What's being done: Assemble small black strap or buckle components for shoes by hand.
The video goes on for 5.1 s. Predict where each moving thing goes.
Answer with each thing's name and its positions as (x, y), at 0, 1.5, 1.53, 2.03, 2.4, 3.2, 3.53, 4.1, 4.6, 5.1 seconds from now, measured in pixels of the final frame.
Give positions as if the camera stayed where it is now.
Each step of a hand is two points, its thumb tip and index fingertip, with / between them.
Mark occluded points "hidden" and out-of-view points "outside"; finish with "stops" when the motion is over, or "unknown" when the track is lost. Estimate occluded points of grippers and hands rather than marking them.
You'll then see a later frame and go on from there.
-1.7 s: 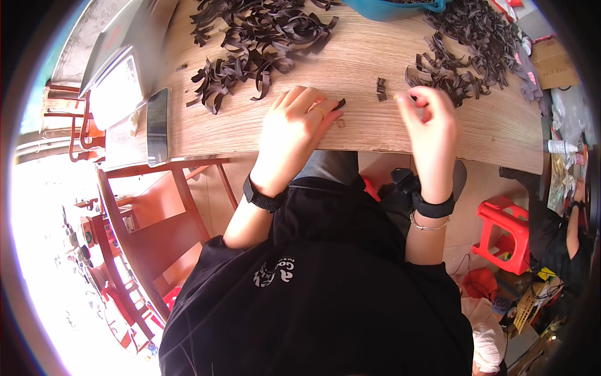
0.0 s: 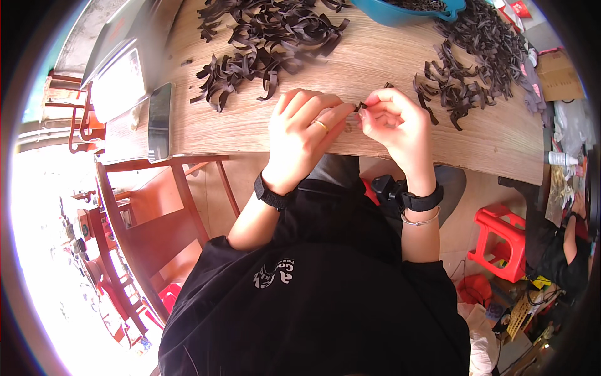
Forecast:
short black strap: (357, 107) (356, 96) (357, 96) (347, 98) (359, 107) (356, 110) (352, 108) (355, 107) (355, 117) (350, 114)
small dark buckle: (362, 106) (357, 103) (359, 103) (352, 105) (362, 107) (359, 110) (354, 108) (356, 107) (363, 116) (351, 113)
left hand: (340, 122)/(348, 107) (345, 111)/(350, 99) (346, 111)/(350, 99) (344, 106)/(339, 99) (346, 116)/(350, 105) (338, 122)/(351, 112) (336, 118)/(351, 109) (340, 117)/(350, 110) (351, 124)/(353, 102) (347, 121)/(348, 102)

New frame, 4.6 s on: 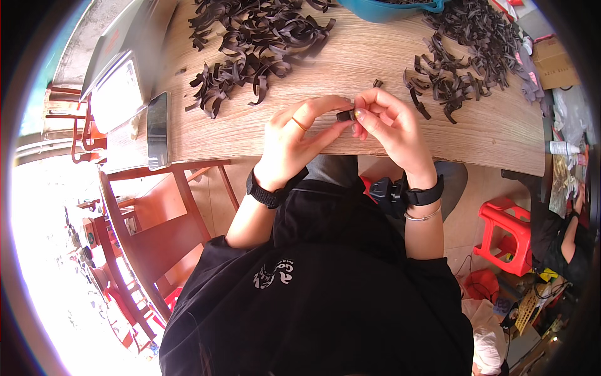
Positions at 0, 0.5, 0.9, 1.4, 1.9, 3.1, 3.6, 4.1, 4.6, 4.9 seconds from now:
short black strap: (346, 116) (340, 113) (334, 109) (347, 111) (354, 107) hidden hidden hidden hidden hidden
small dark buckle: (353, 115) (341, 112) (335, 109) hidden hidden hidden hidden hidden hidden hidden
short black strap: hidden hidden hidden hidden hidden hidden (260, 92) (338, 103) (340, 106) (340, 109)
small dark buckle: hidden hidden hidden (376, 88) (376, 88) (374, 88) (359, 96) (359, 100) (344, 106) (343, 109)
left hand: (342, 124)/(342, 101) (339, 121)/(337, 102) (331, 117)/(329, 98) (348, 121)/(346, 98) (337, 107)/(333, 88) (262, 92)/(259, 81) (264, 90)/(261, 83) (328, 116)/(334, 103) (328, 118)/(332, 105) (325, 123)/(334, 107)
right hand: (357, 114)/(352, 110) (360, 113)/(357, 108) (363, 108)/(356, 106) (355, 109)/(344, 106) (361, 103)/(355, 106) (377, 96)/(383, 90) (365, 104)/(368, 95) (358, 109)/(363, 98) (345, 114)/(348, 103) (342, 118)/(345, 106)

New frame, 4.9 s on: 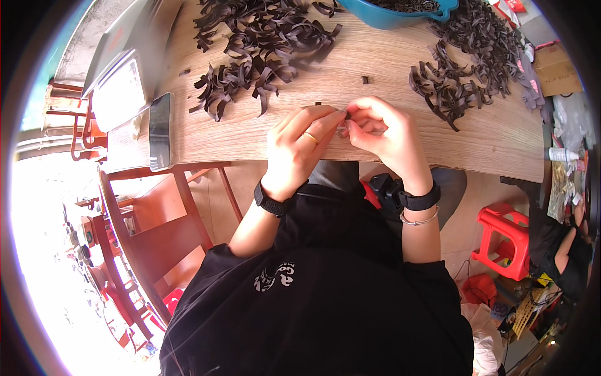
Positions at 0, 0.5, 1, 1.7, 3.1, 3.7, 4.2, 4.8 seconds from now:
left hand: (330, 128)/(340, 113) (328, 124)/(336, 111) (342, 116)/(340, 106) (334, 112)/(327, 103) (330, 125)/(338, 114) (328, 127)/(338, 116) (338, 129)/(342, 117) (336, 124)/(336, 109)
right hand: (347, 125)/(350, 113) (347, 126)/(349, 112) (351, 124)/(354, 103) (348, 123)/(355, 104) (353, 115)/(347, 108) (353, 117)/(349, 110) (353, 118)/(350, 110) (359, 120)/(360, 111)

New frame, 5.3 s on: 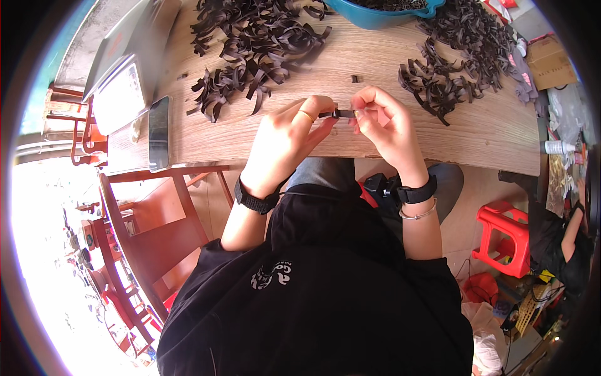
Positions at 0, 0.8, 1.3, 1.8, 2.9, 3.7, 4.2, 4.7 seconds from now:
short black strap: (338, 114) (335, 110) (366, 88) hidden hidden hidden hidden hidden
left hand: (327, 123)/(328, 109) (333, 117)/(330, 97) (281, 101)/(273, 93) (267, 100)/(260, 91) (324, 94)/(327, 86) (326, 90)/(325, 84) (335, 97)/(336, 87) (356, 110)/(361, 99)
right hand: (352, 115)/(352, 109) (344, 114)/(335, 108) (372, 95)/(370, 89) (360, 88)/(362, 73) (347, 98)/(354, 94) (340, 92)/(343, 87) (351, 93)/(351, 84) (377, 89)/(382, 86)

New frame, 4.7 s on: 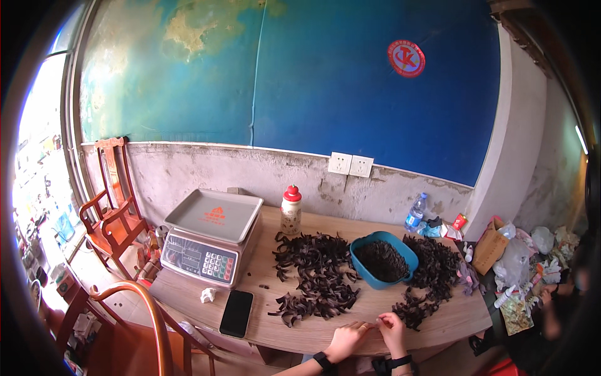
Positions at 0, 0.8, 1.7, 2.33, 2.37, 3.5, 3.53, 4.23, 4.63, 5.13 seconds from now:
left hand: (367, 331)/(370, 325) (365, 329)/(372, 320) (363, 327)/(367, 321) (349, 319)/(352, 317) (349, 319)/(352, 317) (361, 327)/(369, 321) stops
right hand: (377, 320)/(380, 318) (377, 318)/(377, 315) (367, 323)/(366, 321) (362, 317)/(361, 318) (362, 317)/(361, 319) (370, 325)/(369, 319) (369, 326)/(369, 320) stops

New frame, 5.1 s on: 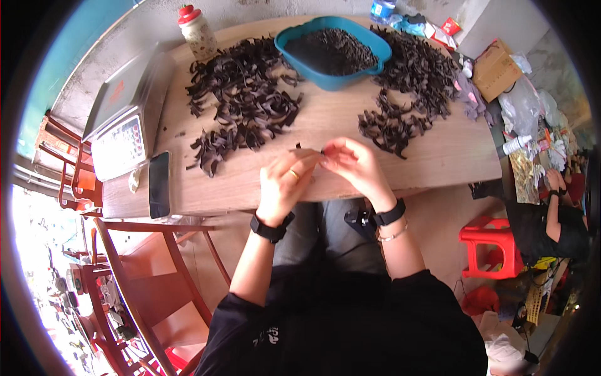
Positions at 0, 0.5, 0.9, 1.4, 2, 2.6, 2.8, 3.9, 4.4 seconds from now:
short black strap: (303, 148) (308, 145) (306, 148) (320, 148) (322, 146) (318, 150) (316, 157) (325, 149) (325, 149)

